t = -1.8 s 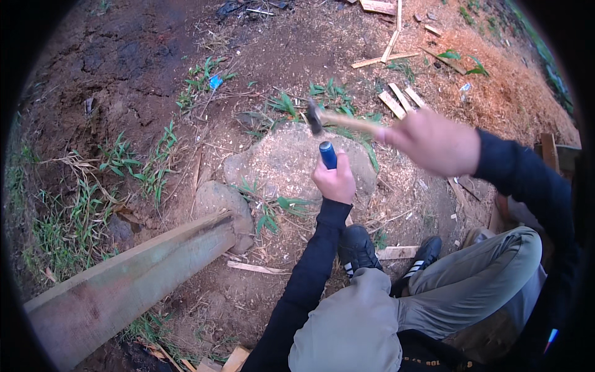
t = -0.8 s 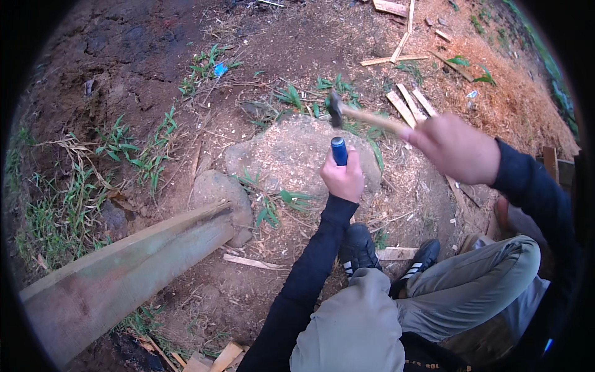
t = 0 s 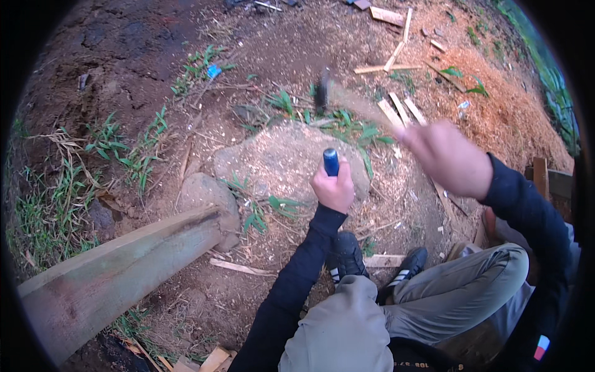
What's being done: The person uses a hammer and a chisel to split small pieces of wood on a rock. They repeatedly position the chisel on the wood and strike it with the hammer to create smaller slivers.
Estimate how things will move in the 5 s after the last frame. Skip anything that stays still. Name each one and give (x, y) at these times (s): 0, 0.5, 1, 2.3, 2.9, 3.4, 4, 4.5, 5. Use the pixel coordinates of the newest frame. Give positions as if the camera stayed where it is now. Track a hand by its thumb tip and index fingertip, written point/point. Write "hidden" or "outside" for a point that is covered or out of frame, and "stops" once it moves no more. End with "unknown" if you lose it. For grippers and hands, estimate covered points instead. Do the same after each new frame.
ball-peen hammer with wooden handle: (364, 109) (407, 116) (409, 216) (433, 167) (437, 200) (439, 206) (433, 210) (415, 214) (381, 222)
blue-handled chisel: (332, 167) (343, 183) (390, 265) (426, 208) (426, 234) (425, 237) (420, 240) (405, 245) (368, 266)
small pale wood block: (347, 227) (347, 227) (347, 227) (346, 215) (329, 222) (335, 204) (343, 214) (343, 211) (353, 204)
left hand: (342, 158)/(339, 164) (360, 176)/(353, 184) (397, 261)/(391, 254) (328, 209)/(335, 196) (310, 220)/(312, 207) (332, 215)/(323, 212) (336, 197)/(331, 180) (337, 192)/(333, 178) (373, 259)/(378, 249)
right hand: (398, 135)/(417, 151) (405, 157)/(406, 179) (404, 236)/(402, 252) (433, 226)/(436, 214) (429, 261)/(440, 248) (427, 264)/(439, 250) (422, 265)/(434, 253) (411, 270)/(423, 255) (370, 270)/(385, 262)

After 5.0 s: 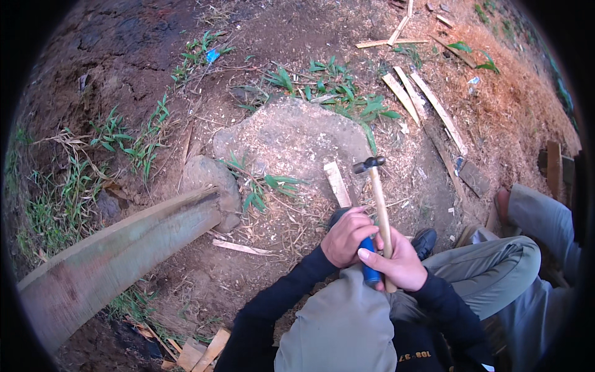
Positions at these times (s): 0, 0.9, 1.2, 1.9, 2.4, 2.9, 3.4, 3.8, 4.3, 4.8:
ball-peen hammer with wooden handle: (379, 200) (410, 184) (406, 187) (407, 184) (420, 159) (375, 101) (360, 96) (350, 58) (364, 97) (357, 134)
blue-handled chisel: (366, 247) (297, 205) (303, 197) (300, 204) (326, 175) (323, 168) (323, 156) (298, 142) (293, 180) (303, 162)
left hand: (373, 241)/(377, 230) (316, 197)/(310, 200) (321, 192)/(314, 196) (319, 198)/(313, 203) (340, 166)/(334, 173) (338, 158)/(335, 164) (337, 147)/(333, 151) (313, 137)/(312, 142) (311, 171)/(304, 184) (318, 148)/(316, 163)
right hand: (366, 252)/(384, 244) (401, 217)/(400, 227) (411, 225)/(411, 235) (409, 221)/(409, 231) (431, 200)/(442, 204) (431, 141)/(448, 164) (404, 113)/(429, 138) (394, 102)/(421, 136) (410, 131)/(439, 164) (407, 152)/(436, 162)

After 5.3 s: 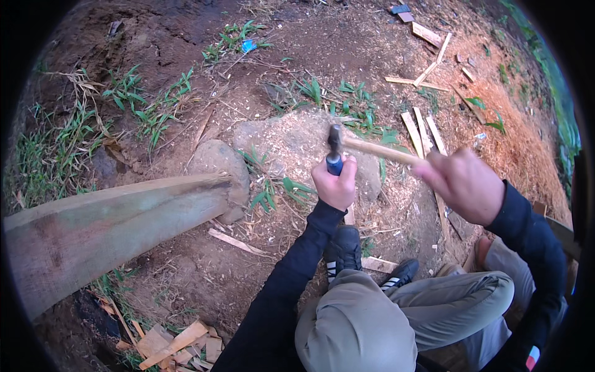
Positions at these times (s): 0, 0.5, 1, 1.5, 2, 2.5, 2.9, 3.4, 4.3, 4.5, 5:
ball-peen hammer with wooden handle: (377, 150) (422, 32) (383, 115) (413, 93) (419, 107) (407, 84) (376, 143) (377, 137) (377, 94) (379, 93) (401, 104)
blue-handled chisel: (335, 167) (338, 161) (336, 164) (301, 186) (307, 193) (335, 175) (343, 169) (340, 162) (314, 157) (318, 164) (300, 246)
left hand: (350, 157)/(346, 168) (352, 154)/(348, 163) (352, 154)/(350, 163) (317, 170)/(311, 183) (322, 178)/(316, 192) (347, 164)/(342, 176) (354, 159)/(350, 167) (351, 156)/(347, 164) (329, 148)/(323, 155) (331, 154)/(326, 162) (324, 236)/(314, 242)
right hand: (426, 152)/(437, 166) (429, 106)/(438, 130) (425, 136)/(438, 155) (447, 140)/(458, 173) (451, 151)/(462, 184) (434, 161)/(440, 175) (415, 154)/(428, 171) (421, 141)/(432, 158) (412, 125)/(438, 156) (414, 124)/(437, 152) (433, 138)/(451, 168)

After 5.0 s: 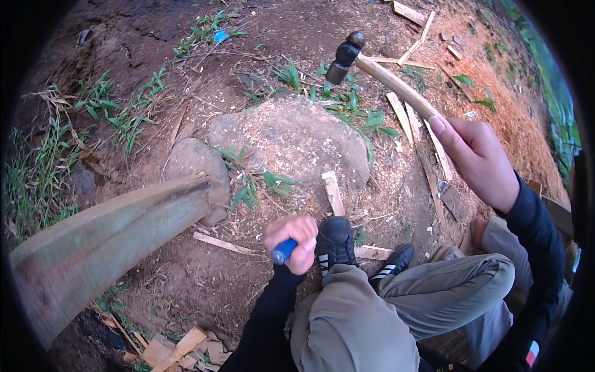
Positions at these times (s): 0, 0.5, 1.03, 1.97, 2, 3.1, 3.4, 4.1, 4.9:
ball-peen hammer with wooden handle: (393, 84) (399, 91) (380, 90) (321, 2) (329, 1) (396, 80) (413, 147) (346, 165) (314, 141)
blue-handled chisel: (288, 246) (278, 194) (299, 134) (310, 126) (312, 126) (278, 183) (304, 253) (324, 186) (321, 202)
left hand: (314, 234)/(303, 241) (294, 182)/(290, 192) (317, 125)/(312, 134) (323, 124)/(325, 131) (323, 124)/(325, 132) (294, 171)/(289, 182) (323, 241)/(316, 247) (335, 186)/(330, 166) (335, 206)/(321, 203)
right hand: (433, 123)/(452, 155) (439, 132)/(457, 165) (421, 125)/(446, 157) (360, 35)/(387, 66) (362, 45)/(387, 70) (419, 109)/(428, 143) (423, 177)/(425, 203) (334, 205)/(349, 203) (337, 179)/(335, 169)

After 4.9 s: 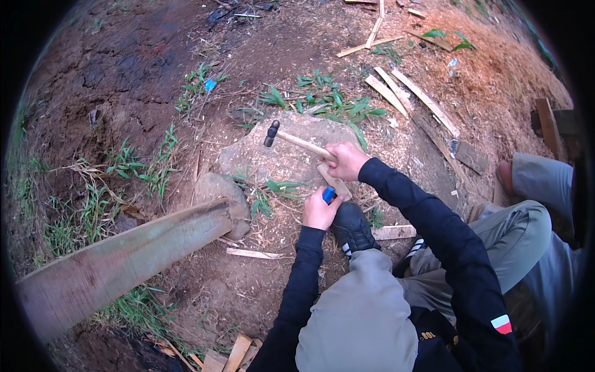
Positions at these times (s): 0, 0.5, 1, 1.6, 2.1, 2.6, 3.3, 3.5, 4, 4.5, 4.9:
ball-peen hammer with wooden handle: (302, 144) (303, 144) (342, 145) (368, 150) (392, 165) (406, 172) (405, 164) (397, 150) (327, 138) (335, 140) (348, 122)
blue-handled chisel: (328, 196) (303, 190) (288, 183) (292, 169) (308, 201) (313, 207) (323, 186) (323, 168) (312, 169) (303, 171) (294, 173)
left hand: (342, 196)/(329, 197) (318, 176)/(312, 191) (295, 159)/(295, 178) (297, 146)/(300, 164) (317, 175)/(319, 191) (323, 184)/(323, 198) (334, 163)/(333, 181) (333, 148)/(333, 164) (326, 149)/(329, 155) (312, 145)/(313, 150) (305, 147)/(307, 168)
right hand: (334, 170)/(329, 162) (333, 171)/(338, 160) (342, 187)/(358, 180) (359, 185)/(376, 189) (394, 188)/(398, 202) (406, 197)/(411, 210) (410, 194)/(419, 204) (416, 180)/(431, 181) (387, 160)/(412, 156) (390, 163)/(408, 150) (400, 154)/(414, 145)

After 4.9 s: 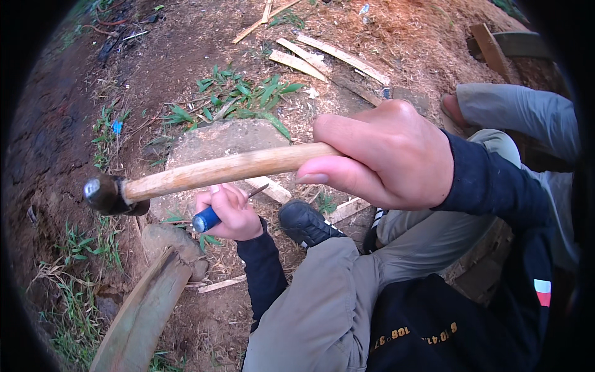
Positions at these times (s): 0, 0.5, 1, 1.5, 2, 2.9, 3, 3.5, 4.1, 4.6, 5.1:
ball-peen hammer with wooden handle: (228, 168) (226, 169) (231, 168) (226, 168) (222, 164) (194, 176) (197, 171) (213, 165) (185, 112) (172, 118) (182, 112)
blue-handled chisel: (213, 216) (224, 213) (226, 214) (221, 207) (216, 200) (225, 189) (232, 189) (234, 182) (200, 159) (211, 152) (212, 151)
right hand: (313, 184)/(332, 156) (314, 187)/(334, 161) (320, 185)/(340, 161) (315, 182)/(333, 159) (301, 173)/(332, 158) (246, 171)/(295, 149) (249, 165)/(298, 145) (260, 159)/(300, 138) (236, 119)/(286, 108) (189, 98)/(238, 75) (193, 99)/(248, 63)

